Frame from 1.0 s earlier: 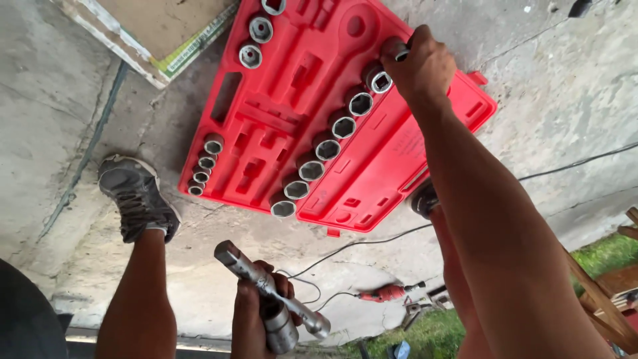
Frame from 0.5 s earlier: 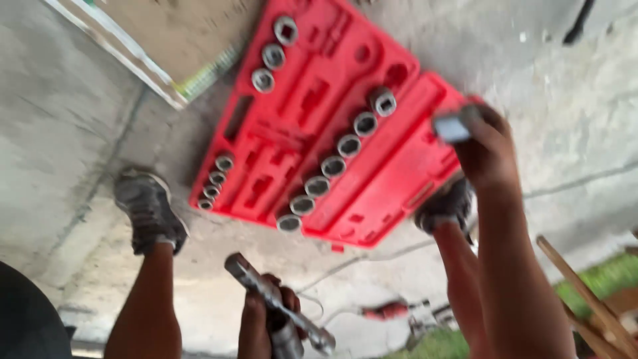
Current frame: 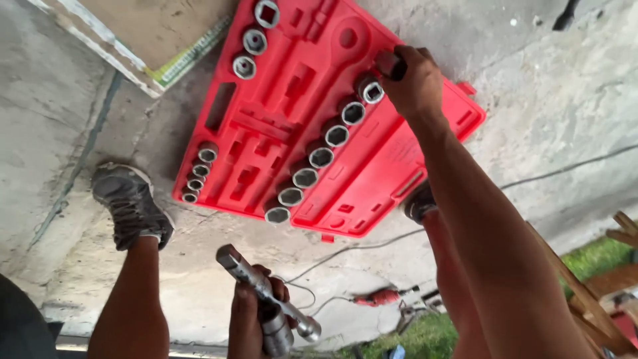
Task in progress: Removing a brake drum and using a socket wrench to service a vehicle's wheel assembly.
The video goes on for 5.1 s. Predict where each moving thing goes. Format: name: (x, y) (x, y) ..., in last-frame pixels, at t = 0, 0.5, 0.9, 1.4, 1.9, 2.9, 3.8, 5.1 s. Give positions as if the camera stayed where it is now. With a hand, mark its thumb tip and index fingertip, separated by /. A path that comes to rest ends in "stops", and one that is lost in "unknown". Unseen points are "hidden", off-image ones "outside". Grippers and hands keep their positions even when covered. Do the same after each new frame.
steel sliding T-handle socket wrench: (267, 292) (266, 293) (267, 292) (271, 292) (271, 293) (286, 312) (392, 355) outside
large steel socket: (276, 333) (274, 333) (276, 331) (279, 331) (282, 333) (291, 341) (239, 334) outside
chrome hex socket: (371, 91) (371, 91) (371, 91) (402, 131) (376, 104) (365, 96) stops
left hand: (243, 289)/(267, 276) (241, 289)/(265, 278) (243, 288)/(266, 275) (250, 285)/(271, 275) (253, 287)/(272, 276) (256, 293)/(279, 283) (158, 297)/(237, 287) outside
right hand: (384, 77)/(397, 54) (374, 70)/(395, 60) (382, 79)/(408, 64) (390, 144)/(415, 133) (374, 95)/(377, 113) (348, 212)/(340, 209) outside outside

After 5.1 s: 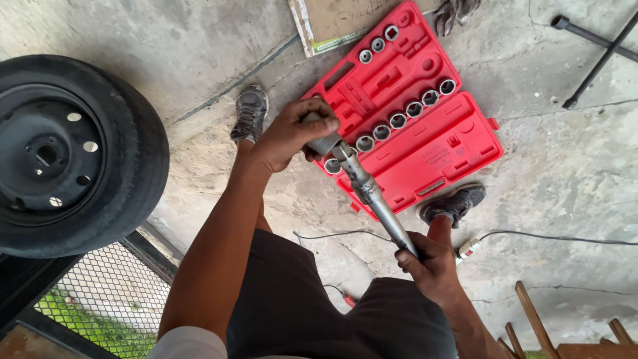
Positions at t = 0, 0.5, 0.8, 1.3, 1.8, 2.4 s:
steel sliding T-handle socket wrench: (379, 206) (360, 206) (347, 187) (325, 175) (188, 199) outside
large steel socket: (321, 136) (315, 114) (316, 108) (264, 83) (73, 91) (264, 327)
left hand: (336, 126)/(330, 126) (342, 133)/(339, 125) (317, 75)/(318, 81) (233, 31)/(277, 47) (9, 19)/(88, 41) (232, 294)/(273, 292)
right hand: (399, 252)/(396, 251) (393, 262)/(382, 268) (366, 243)/(366, 226) (360, 249)/(364, 217) (252, 272)/(265, 240) outside

